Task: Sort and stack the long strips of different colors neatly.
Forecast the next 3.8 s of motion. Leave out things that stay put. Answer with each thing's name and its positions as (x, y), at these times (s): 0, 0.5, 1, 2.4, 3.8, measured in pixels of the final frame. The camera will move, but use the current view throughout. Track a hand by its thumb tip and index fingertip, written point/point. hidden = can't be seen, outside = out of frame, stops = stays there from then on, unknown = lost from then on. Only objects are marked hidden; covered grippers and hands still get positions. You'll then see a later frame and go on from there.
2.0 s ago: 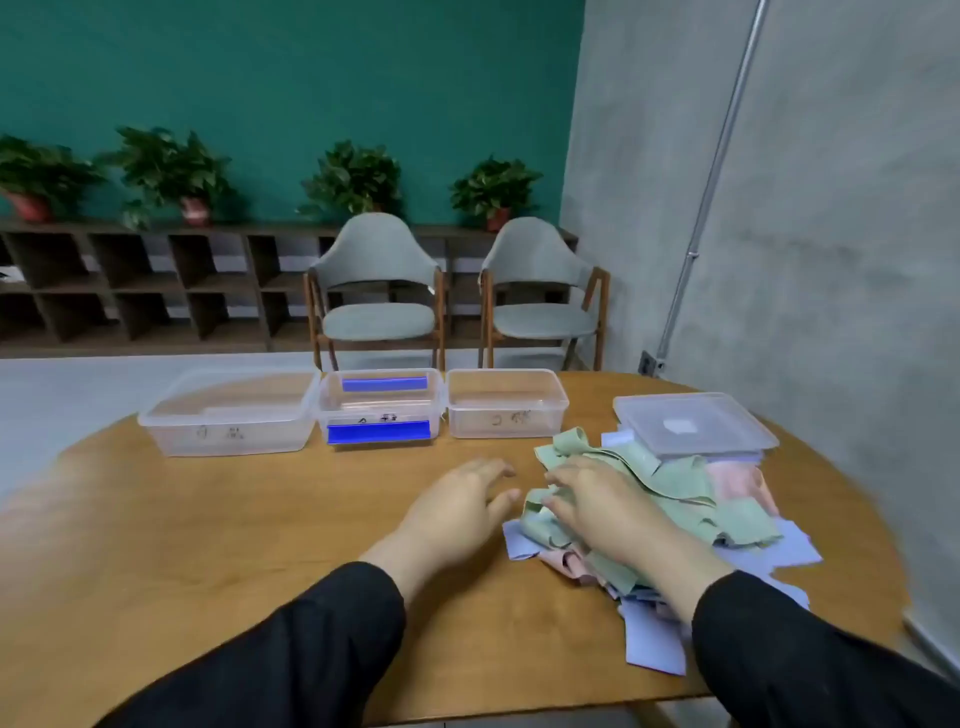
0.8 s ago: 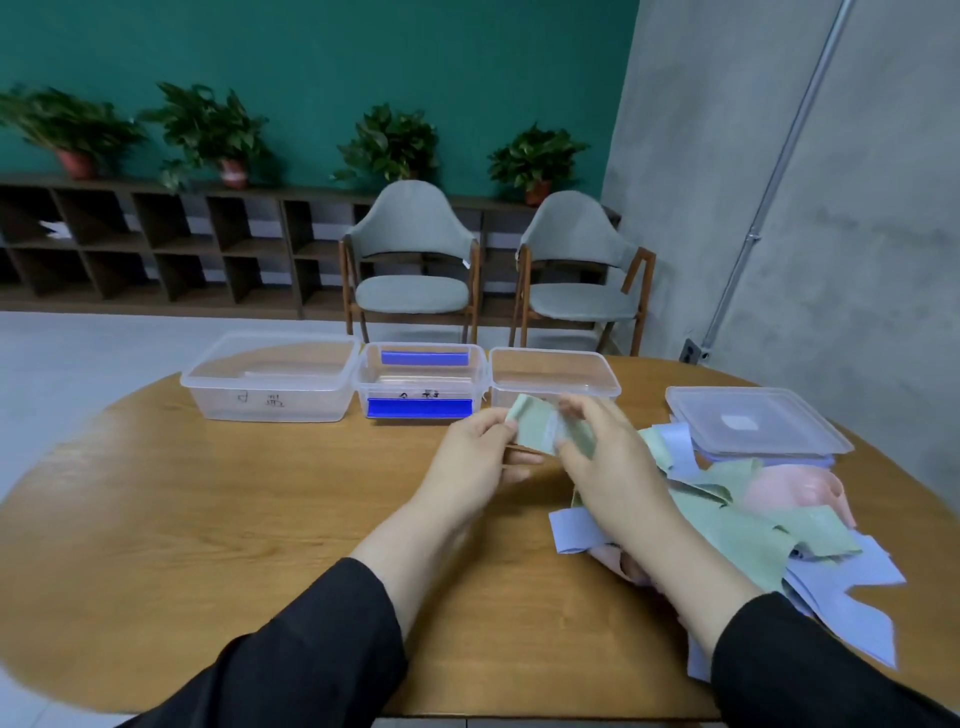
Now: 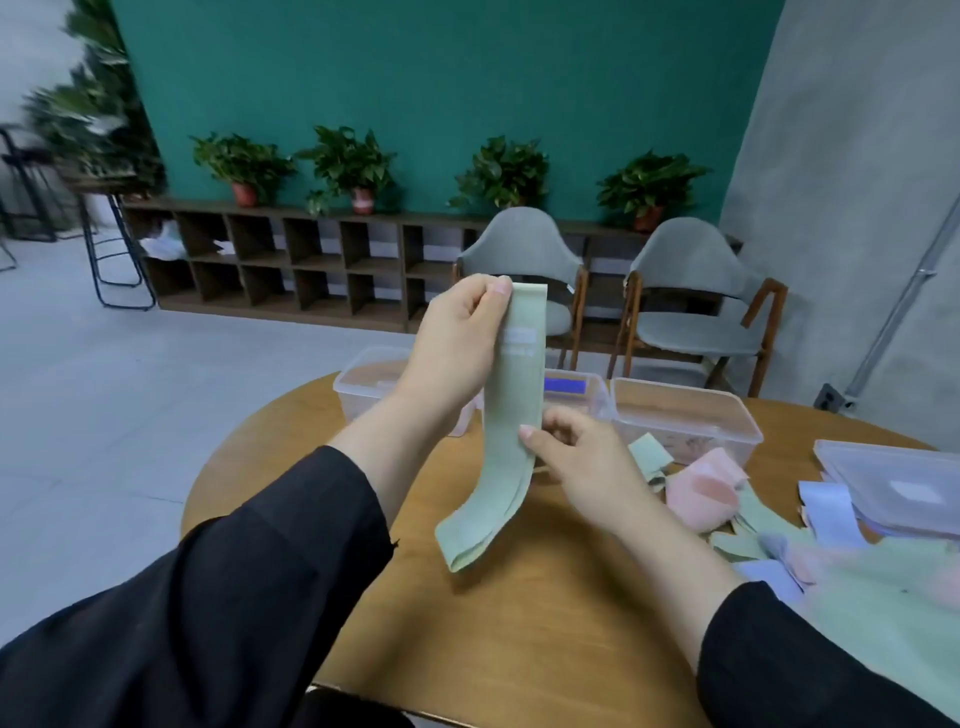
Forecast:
green resistance band: (510, 435) (382, 487) (371, 547) (347, 532) (347, 532)
green resistance band: (648, 458) (648, 458) (648, 458) (618, 469) (553, 490)
left hand: (499, 277)/(516, 313) (408, 326)/(407, 348) (381, 464)/(387, 444) (553, 495)/(548, 469) (488, 455)/(513, 456)
right hand: (522, 428)/(523, 442) (402, 440)/(402, 455) (383, 507)/(400, 470) (608, 484)/(624, 459) (535, 491)/(529, 452)

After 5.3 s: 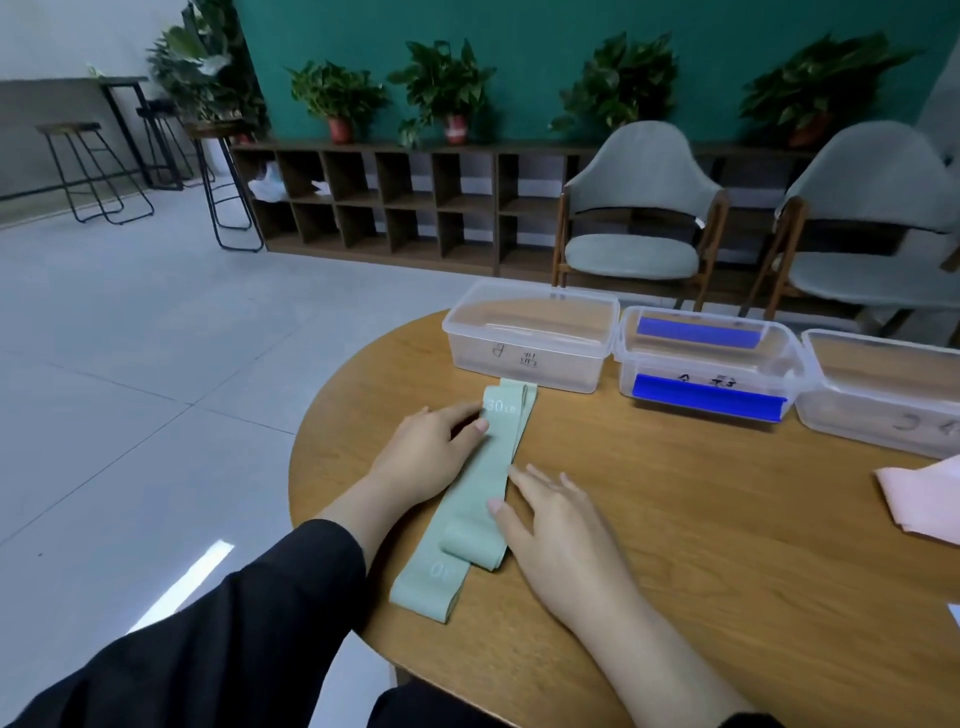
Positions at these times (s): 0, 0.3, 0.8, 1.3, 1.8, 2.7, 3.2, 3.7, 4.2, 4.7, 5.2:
pink resistance band: (926, 498) (926, 498) (926, 498) outside (792, 476) (713, 565) (695, 563) (700, 586) (770, 592) (772, 582) (822, 574)
left hand: (485, 417)/(484, 402) (484, 432)/(490, 405) (754, 443)/(763, 430) (811, 531)/(793, 487) (724, 459)/(725, 445) (688, 497)/(677, 445) (691, 487)/(691, 471) (690, 503)/(710, 466) (774, 518)/(786, 476) (792, 546)/(785, 494) (831, 550)/(790, 479)
right hand: (497, 492)/(510, 452) (483, 503)/(488, 471) (793, 504)/(769, 493) (906, 514)/(910, 461) (792, 546)/(755, 496) (819, 542)/(791, 552) (750, 586)/(741, 608) (758, 536)/(762, 488) (817, 531)/(821, 491) (821, 511)/(805, 479) outside

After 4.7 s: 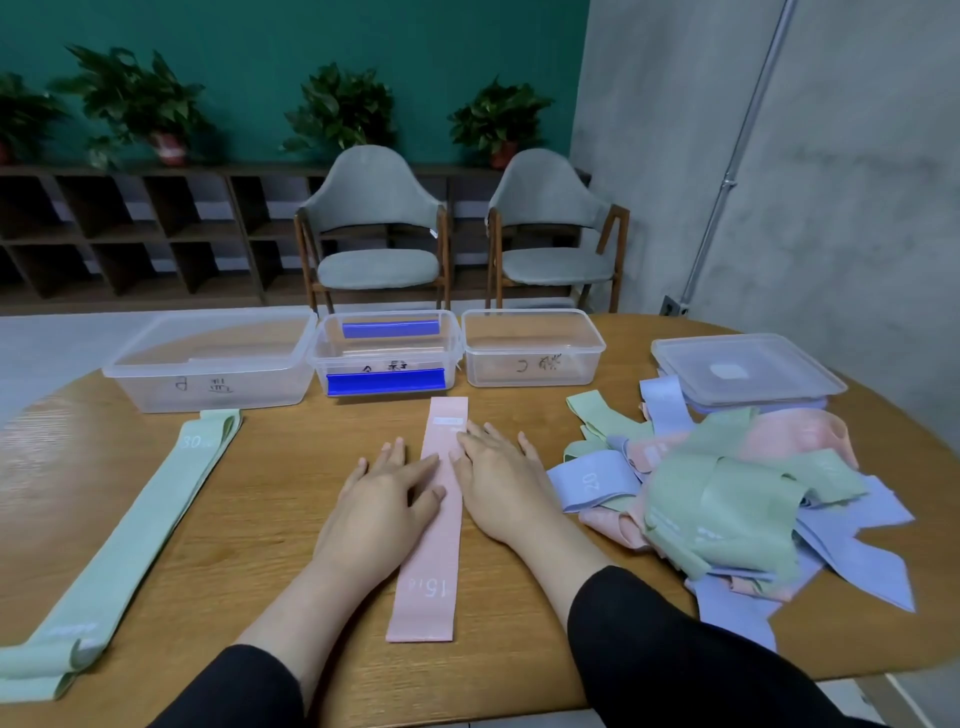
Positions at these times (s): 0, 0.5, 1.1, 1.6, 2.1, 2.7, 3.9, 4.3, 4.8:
bunch of green resistance bands: (727, 503) (727, 503) (769, 527) (750, 509) (809, 509) (763, 482) (118, 449) (102, 544) (129, 558)
left hand: (439, 481)/(438, 442) (453, 473)/(431, 429) (664, 450)/(672, 477) (608, 477)/(635, 481) (618, 451)/(633, 458) (638, 362)/(648, 367) (74, 227)/(117, 242) (174, 383)/(163, 364) (165, 433)/(162, 436)
right hand: (457, 447)/(457, 426) (554, 450)/(581, 462) (658, 450)/(686, 468) (692, 448)/(684, 431) (647, 441)/(630, 444) (660, 368)/(652, 378) (207, 509)/(194, 511) (114, 547)/(193, 574) (144, 510)/(182, 467)

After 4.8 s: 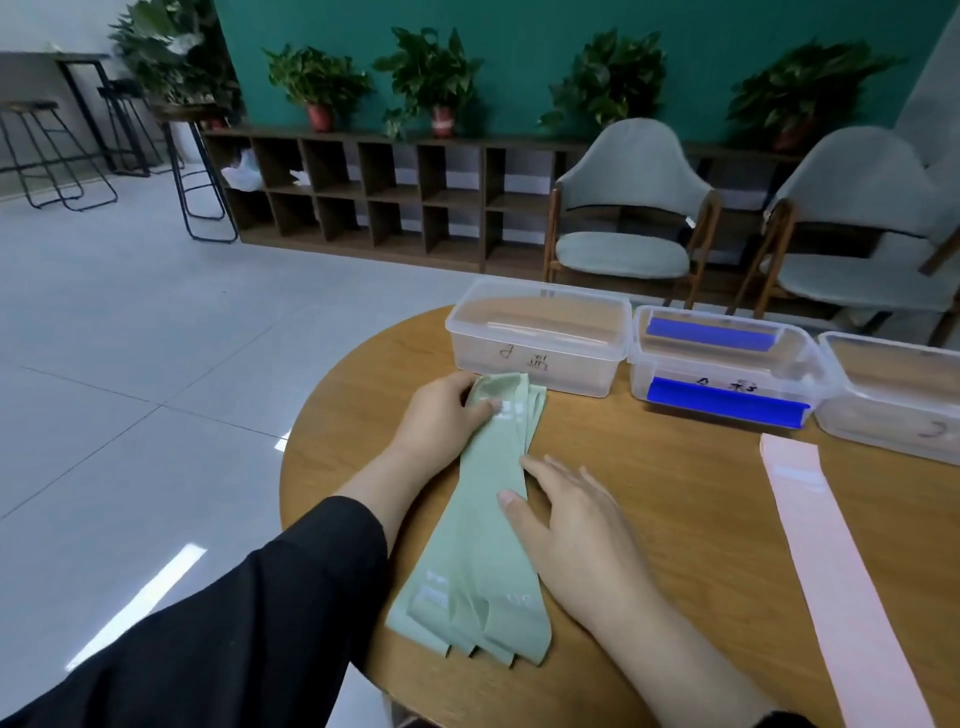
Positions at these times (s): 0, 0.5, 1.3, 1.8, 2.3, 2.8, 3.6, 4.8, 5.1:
bunch of green resistance bands: (483, 525) (488, 516) (487, 496) stops
left hand: (495, 399)/(493, 402) (501, 399)/(478, 384) outside outside outside outside outside outside outside
right hand: (508, 484)/(523, 444) (506, 485)/(523, 446) outside outside outside outside outside outside outside

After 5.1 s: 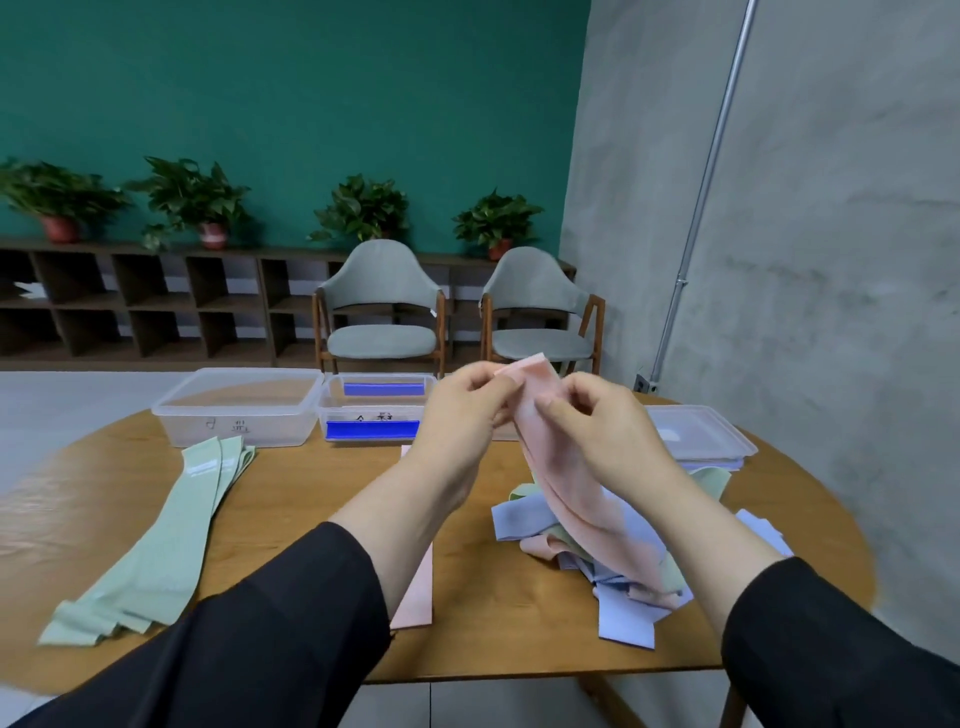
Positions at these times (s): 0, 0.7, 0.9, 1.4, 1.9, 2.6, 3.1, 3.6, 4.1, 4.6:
bunch of pink resistance bands: (574, 488) (418, 407) (419, 400) (407, 538) stops
bunch of blue resistance bands: hidden (636, 523) (636, 523) (636, 523) (636, 523) (628, 512) (616, 515) (618, 502) (615, 523) (644, 516)
left hand: (516, 377)/(530, 383) (395, 286)/(418, 280) (396, 280)/(415, 272) (398, 419)/(388, 410) (404, 495)/(406, 491) (546, 481)/(549, 473) (569, 535)/(570, 521) (566, 532)/(567, 525) (567, 531)/(566, 532) (558, 466)/(575, 489)
right hand: (540, 397)/(551, 416) (438, 418)/(439, 413) (416, 434)/(420, 418) (423, 502)/(441, 511) (415, 516)/(427, 489) (558, 492)/(570, 510) (610, 533)/(620, 548) (620, 456)/(615, 463) (559, 475)/(570, 490) (564, 483)/(573, 501)

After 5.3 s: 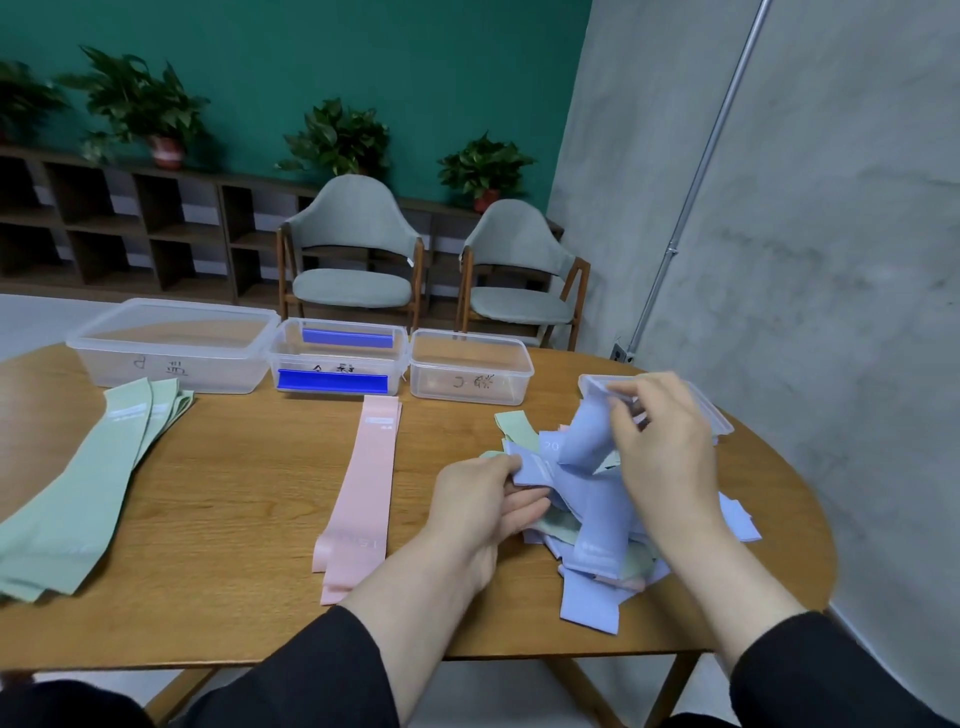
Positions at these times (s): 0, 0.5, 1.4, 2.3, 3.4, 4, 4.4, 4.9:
bunch of blue resistance bands: (588, 480) (609, 493) (569, 390) (453, 312) (215, 274) (184, 421) (210, 502) (199, 464)
left hand: (519, 462)/(531, 465) (540, 446)/(556, 452) (574, 277)/(579, 289) (433, 162)/(456, 174) (193, 107)/(230, 114) (242, 269)/(253, 287) (231, 420)/(242, 408) (339, 402)/(352, 384)
right hand: (623, 407)/(608, 399) (548, 465)/(533, 467) (578, 338)/(581, 334) (486, 338)/(497, 386) (259, 380)/(297, 354) (195, 455)/(191, 456) (218, 484)/(255, 453) (332, 414)/(326, 390)

